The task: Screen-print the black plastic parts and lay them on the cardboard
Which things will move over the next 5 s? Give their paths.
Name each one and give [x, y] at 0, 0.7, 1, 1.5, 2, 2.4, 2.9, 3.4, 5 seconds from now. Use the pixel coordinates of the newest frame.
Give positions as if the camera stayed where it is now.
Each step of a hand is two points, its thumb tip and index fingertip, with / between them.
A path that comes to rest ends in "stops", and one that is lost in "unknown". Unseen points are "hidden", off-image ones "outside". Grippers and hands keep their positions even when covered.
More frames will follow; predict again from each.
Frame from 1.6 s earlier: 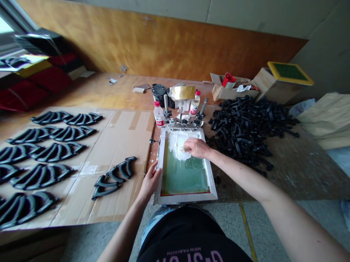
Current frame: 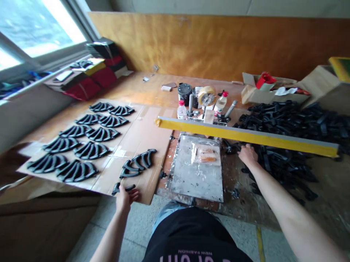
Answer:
bunch of black plastic handles: [134, 165] [134, 165] [134, 165] [130, 162] [128, 162] [129, 158] [130, 157] [128, 157] [143, 108]
black plastic T-shaped handle: [124, 188] [122, 179] [123, 175] [119, 175] [116, 175] [113, 164] [113, 159] [110, 158] [133, 108]
black plastic T-shaped handle: [236, 148] [205, 153] [206, 153] [203, 154] stops
left hand: [124, 187]/[134, 187] [126, 178]/[127, 180] [128, 177]/[127, 175] [125, 176]/[128, 176] [121, 174]/[125, 176] [120, 164]/[118, 169] [119, 160]/[118, 161] [132, 166]/[128, 159] [145, 124]/[143, 120]
right hand: [239, 151]/[240, 149] [207, 158]/[202, 156] [184, 157]/[182, 157] [137, 167]/[140, 163] [134, 167]/[136, 163] [133, 168]/[136, 162] [130, 168]/[134, 162] [136, 165]/[134, 160] unknown

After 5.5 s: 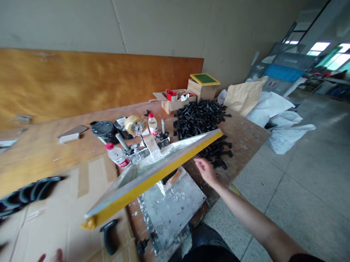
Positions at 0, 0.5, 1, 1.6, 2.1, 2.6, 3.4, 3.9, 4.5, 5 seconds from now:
hinged screen-printing frame: [161, 167] [161, 167] [170, 169] [175, 190] [176, 191] [167, 164] [164, 153] [164, 153] [177, 190] [175, 190]
small ink-covered squeegee: [151, 145] [151, 145] [151, 145] [163, 167] [172, 176] [152, 145] [152, 145] [152, 145] [152, 145] [172, 174]
black plastic T-shaped handle: [168, 177] [168, 177] [168, 177] [168, 177] [168, 177] [168, 177] [139, 209] [102, 250] stops
black plastic T-shaped handle: hidden hidden hidden hidden hidden hidden [199, 164] [168, 177] hidden hidden
right hand: [198, 163]/[196, 161] [207, 157]/[208, 154] [201, 150]/[198, 148] [165, 168]/[163, 171] [170, 179]/[169, 180] [178, 145]/[178, 146] [203, 166]/[196, 162] [170, 171]/[175, 168] [175, 149]/[172, 143] [174, 175]/[173, 179]

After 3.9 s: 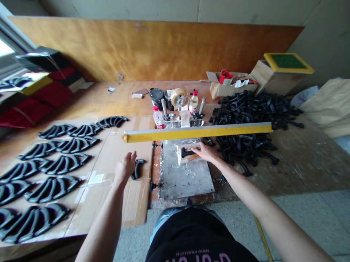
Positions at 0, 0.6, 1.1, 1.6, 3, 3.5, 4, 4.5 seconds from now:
hinged screen-printing frame: [191, 131] [190, 167] [188, 166] [189, 168] [186, 134] [190, 152] [188, 133] [188, 133]
small ink-covered squeegee: [185, 118] [185, 118] [191, 151] [184, 130] [186, 120] [186, 120] [187, 138] [187, 154]
black plastic T-shaped handle: [188, 153] hidden hidden hidden [129, 172] [125, 174] stops
left hand: [136, 156]/[138, 157] [163, 163]/[163, 158] [165, 166]/[163, 161] [162, 162]/[160, 156] [135, 158]/[136, 161] [148, 143]/[160, 145] [166, 169]/[163, 163] [165, 169]/[162, 163]
right hand: [191, 150]/[196, 150] [204, 132]/[203, 125] [192, 154]/[190, 156] [186, 136]/[181, 127] [211, 152]/[210, 148] unknown

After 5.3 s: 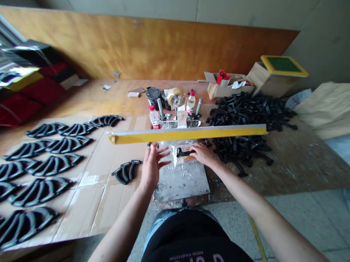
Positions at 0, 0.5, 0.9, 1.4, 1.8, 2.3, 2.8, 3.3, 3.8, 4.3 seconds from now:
hinged screen-printing frame: [185, 132] [185, 132] [185, 132] [187, 132] [186, 167] [184, 167] [184, 167] [186, 145] [185, 134] [185, 134]
small ink-covered squeegee: [182, 119] [182, 119] [182, 119] [182, 119] [182, 119] [182, 149] [183, 156] [180, 122] stops
black plastic T-shaped handle: [184, 153] [107, 190] [109, 187] [111, 181] stops
black plastic T-shaped handle: hidden [221, 151] [219, 147] [183, 154] hidden hidden hidden hidden [165, 170] [105, 187]
left hand: [156, 147]/[161, 145] [115, 186]/[121, 190] unknown
right hand: [189, 156]/[188, 153] [222, 152]/[219, 150] [219, 148]/[216, 147] [181, 151]/[175, 146] unknown

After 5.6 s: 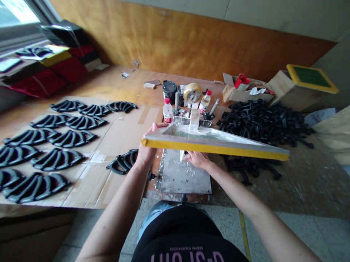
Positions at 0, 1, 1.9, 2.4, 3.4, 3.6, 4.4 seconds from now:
hinged screen-printing frame: [200, 140] [196, 158] [189, 162] [197, 158] [192, 125] stops
small ink-covered squeegee: [195, 118] [195, 118] [191, 151] [195, 116] stops
black plastic T-shaped handle: [128, 159] [128, 159] [128, 159] [128, 159] [129, 157] [130, 157] [133, 154]
black plastic T-shaped handle: [117, 164] [117, 164] [117, 164] [117, 164] [117, 164] [117, 164] [117, 157]
black plastic T-shaped handle: [113, 168] [113, 168] [113, 168] [113, 168] [113, 168] [113, 168] [110, 162]
black plastic T-shaped handle: [188, 154] hidden hidden hidden [106, 185] [108, 181] [105, 167]
left hand: [154, 126]/[166, 126] [160, 143]/[167, 145] [169, 160]/[165, 155] [158, 141]/[166, 143] [108, 182]/[117, 187] [110, 180]/[115, 187] [110, 168]/[115, 173]
right hand: [187, 158]/[186, 150] [220, 145]/[216, 139] [193, 153]/[190, 154] [211, 120]/[211, 114] [133, 166]/[132, 164] [127, 167]/[130, 163] [127, 162]/[131, 159]

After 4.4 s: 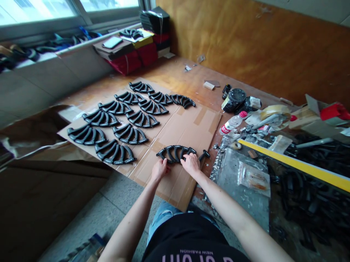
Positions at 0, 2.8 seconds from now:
left hand: [166, 159]/[169, 165] [221, 166]/[208, 156]
right hand: [183, 160]/[184, 157] [288, 205]/[288, 198]

